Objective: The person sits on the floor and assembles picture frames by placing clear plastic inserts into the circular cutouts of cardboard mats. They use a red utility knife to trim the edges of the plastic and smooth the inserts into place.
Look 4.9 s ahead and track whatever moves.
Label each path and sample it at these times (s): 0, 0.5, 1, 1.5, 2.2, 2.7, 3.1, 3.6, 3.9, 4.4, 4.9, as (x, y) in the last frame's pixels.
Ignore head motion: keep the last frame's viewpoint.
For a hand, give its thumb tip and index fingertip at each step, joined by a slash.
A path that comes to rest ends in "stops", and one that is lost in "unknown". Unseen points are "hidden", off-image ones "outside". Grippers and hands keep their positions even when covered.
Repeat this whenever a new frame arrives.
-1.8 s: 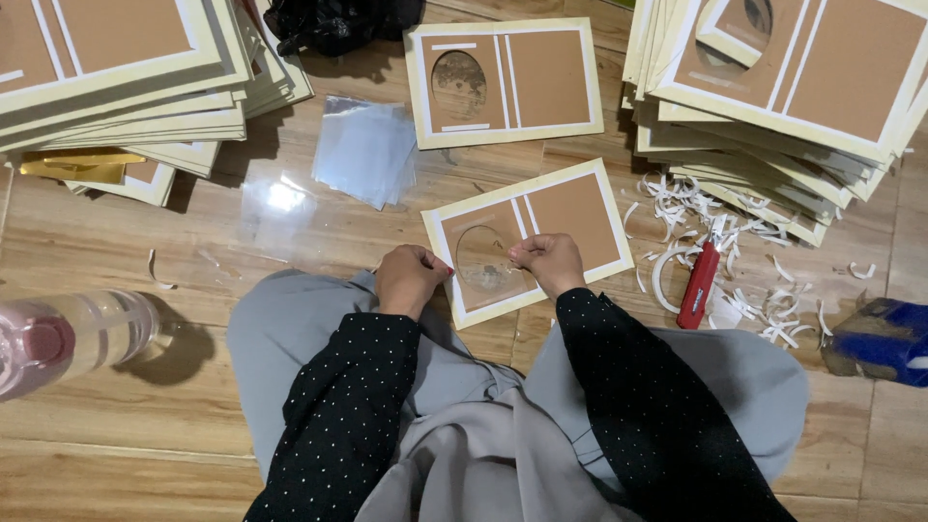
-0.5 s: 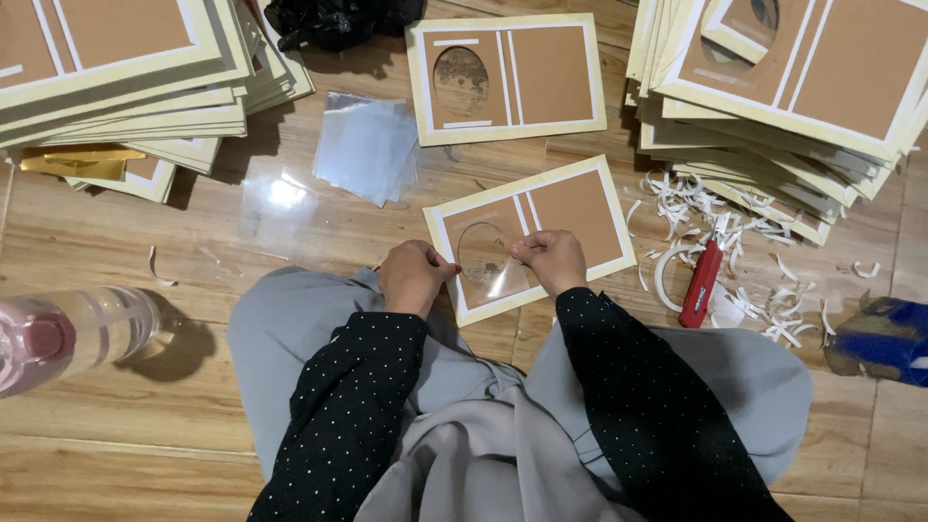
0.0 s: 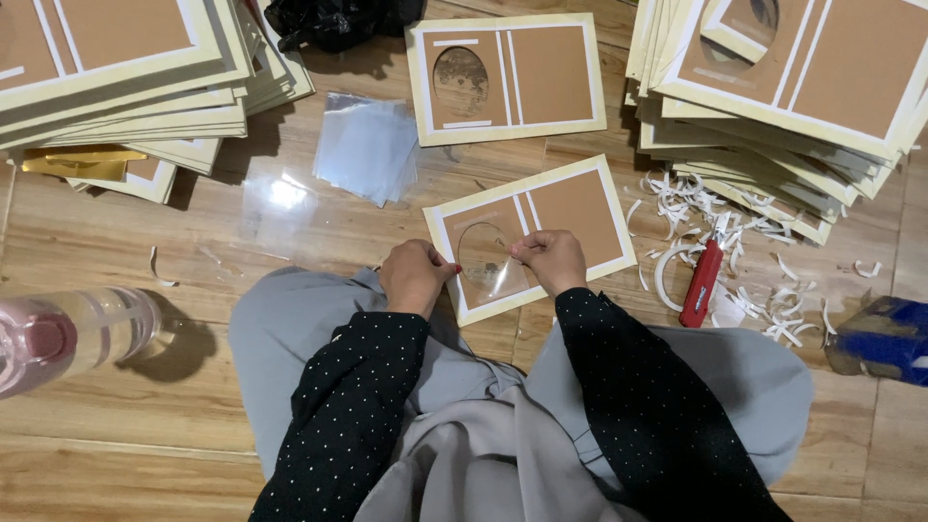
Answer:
brown and cream cardboard mat with round cutout: (529, 238) (529, 238) (529, 238) (529, 238) (529, 238) (529, 238) (529, 238) (529, 238) (529, 238) (524, 236) (501, 227)
clear plastic sheet: (489, 264) (489, 261) (487, 258) (486, 257) (485, 252) (485, 246) outside stops
left hand: (454, 267)/(442, 271) (455, 266)/(442, 270) (454, 266)/(441, 270) (455, 266)/(441, 270) (454, 290)/(452, 244) (474, 328)/(475, 301) (459, 303)/(443, 233) (467, 308)/(440, 232) (468, 318)/(440, 231) (481, 266)/(423, 211) (406, 217)/(420, 212)
right hand: (514, 251)/(514, 249) (513, 252)/(515, 249) (511, 253)/(515, 249) (517, 255)/(520, 252) (529, 270)/(515, 253) (521, 287)/(516, 276) (458, 289)/(450, 234) (474, 263)/(499, 206) (485, 266)/(522, 213) (607, 239)/(631, 239) (593, 253)/(600, 259)

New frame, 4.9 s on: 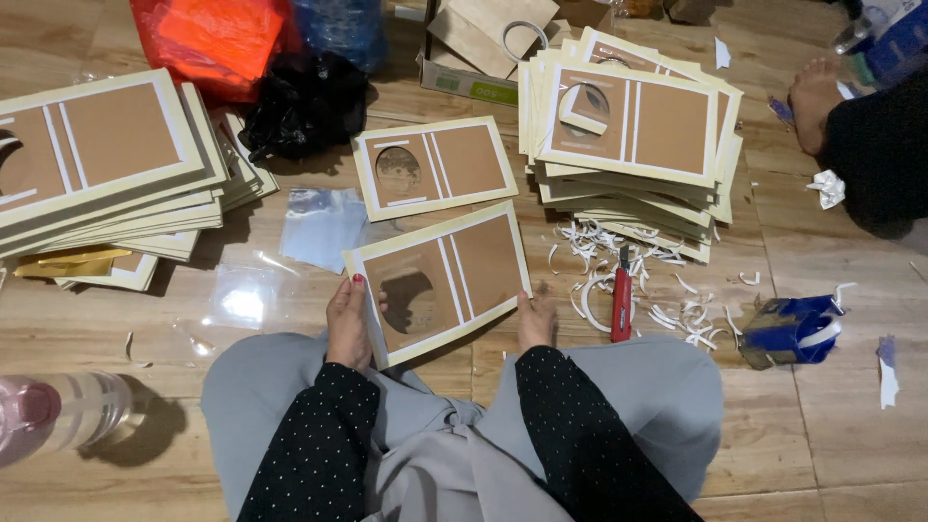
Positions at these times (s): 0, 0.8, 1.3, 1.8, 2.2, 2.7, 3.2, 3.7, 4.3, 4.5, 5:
brown and cream cardboard mat with round cutout: (442, 281) (638, 98) stops
brown and cream cardboard mat with round cutout: (435, 165) (435, 165) (424, 165) (444, 281) (450, 296) (452, 295) (451, 291) (451, 281) stops
red utility knife: (622, 299) (622, 299) (622, 299) (622, 299) (622, 299) (622, 299) (622, 299) (622, 299) (650, 281) (686, 285) (587, 318)
left hand: (359, 276)/(371, 272) (413, 266)/(415, 247) (403, 230)/(401, 202) (417, 353)/(420, 323) (377, 305)/(358, 264) (340, 294)/(314, 254) (392, 346)/(384, 304) (385, 314)/(372, 276) (395, 332)/(382, 276) (395, 331)/(382, 274) (401, 349)/(384, 274)
right hand: (522, 294)/(532, 300) (651, 185)/(648, 181) (538, 248)/(529, 241) (503, 275)/(501, 261) (478, 325)/(483, 284) (466, 336)/(483, 277) (438, 350)/(436, 332) (506, 280)/(511, 268) (644, 274)/(660, 282) (683, 250)/(700, 277) (533, 269)/(534, 276)

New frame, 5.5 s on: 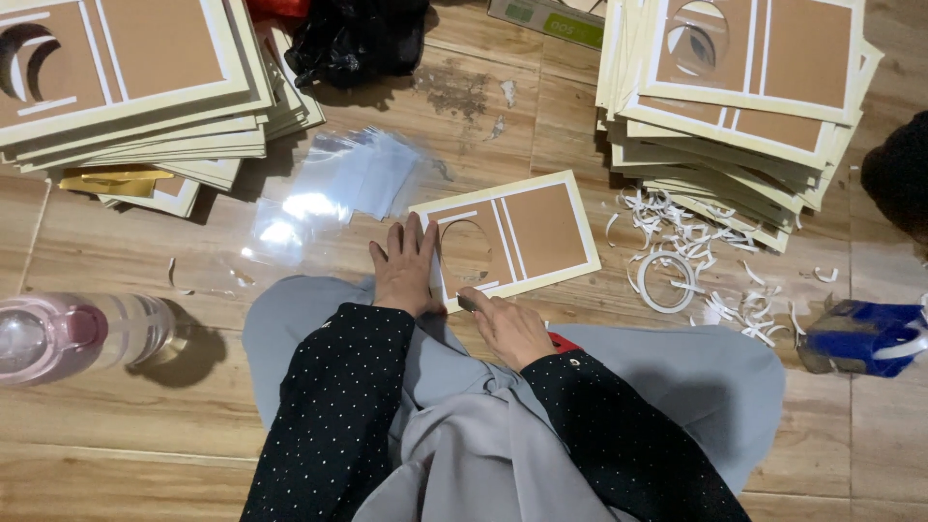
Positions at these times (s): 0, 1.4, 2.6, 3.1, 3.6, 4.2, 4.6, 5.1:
brown and cream cardboard mat with round cutout: (505, 239) (505, 239) (505, 239) (505, 239) (505, 239) (517, 238) (589, 264) (588, 262)
red utility knife: (519, 325) (509, 322) (557, 291) (563, 298) (805, 485) (605, 381) (648, 368) (697, 353)
left hand: (441, 312)/(433, 224) (442, 313)/(434, 224) (430, 309)/(423, 218) (425, 298)/(433, 221) (439, 312)/(392, 289) (476, 284)/(450, 233) (527, 313)/(523, 263) (512, 314)/(513, 256)
right hand: (478, 314)/(462, 292) (487, 308)/(467, 289) (533, 265)/(545, 250) (538, 275)/(545, 255) (926, 498)/(913, 428) (602, 310)/(593, 299) (594, 314)/(595, 294) (660, 320)/(665, 315)

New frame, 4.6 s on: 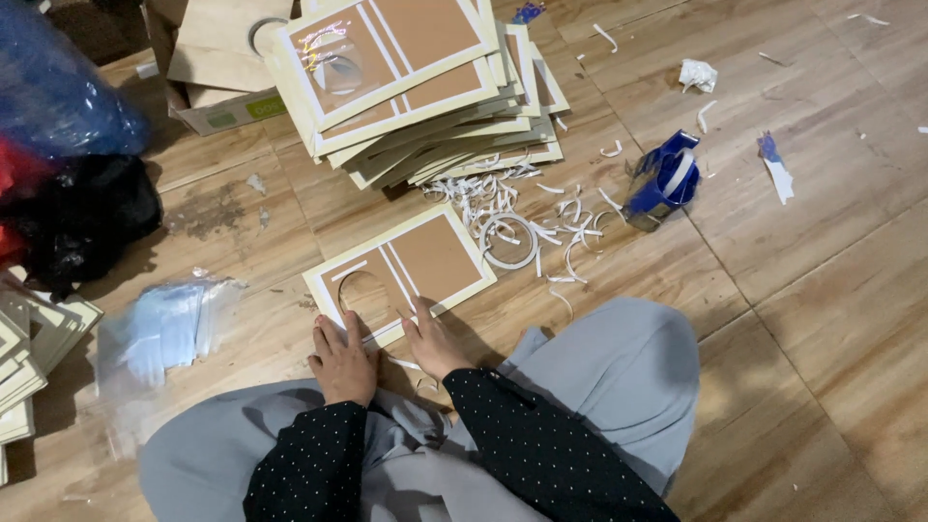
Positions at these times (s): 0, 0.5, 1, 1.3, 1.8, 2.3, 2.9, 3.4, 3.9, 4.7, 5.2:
red utility knife: (491, 329) (530, 289) (537, 283) (535, 281) (530, 281) (532, 280) (579, 274) (575, 243) (600, 294) (623, 265) (506, 321)
left hand: (379, 349)/(348, 313) (370, 358)/(337, 312) (372, 357)/(341, 312) (370, 362)/(342, 316) (371, 361)/(345, 315) (368, 357)/(346, 316) (430, 373)/(418, 371) (478, 425)/(451, 421) (498, 274)/(502, 259) (303, 295)/(301, 302) (282, 331)/(242, 301)
right hand: (406, 321)/(411, 301) (488, 281)/(492, 274) (509, 273)/(509, 267) (507, 266)/(504, 261) (487, 273)/(496, 262) (492, 273)/(499, 268) (564, 251)/(565, 242) (552, 230)/(551, 232) (604, 235)/(598, 236) (606, 231)/(601, 225) (466, 320)/(442, 276)

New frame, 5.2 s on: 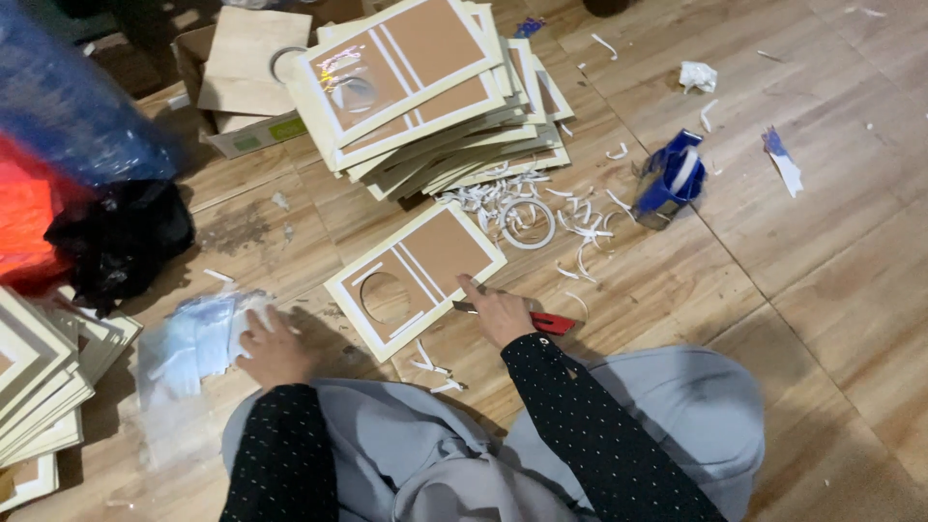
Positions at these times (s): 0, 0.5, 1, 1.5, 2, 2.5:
brown and cream cardboard mat with round cutout: (415, 278) (446, 286) stops
red utility knife: (525, 318) (555, 352) (576, 269) (623, 285) (592, 313) (580, 315)
white tape roll: (528, 222) (528, 222) (539, 221) (561, 250) (520, 312) (519, 319)
left hand: (309, 337)/(271, 308) (440, 373)/(405, 316) (495, 428)/(468, 435) (478, 310)/(474, 295) (525, 300)/(523, 310) (540, 317)/(526, 301)
right hand: (485, 318)/(461, 276) (508, 346)/(500, 310) (540, 255)/(534, 231) (598, 255)/(594, 247) (548, 300)/(548, 286) (545, 284)/(538, 289)

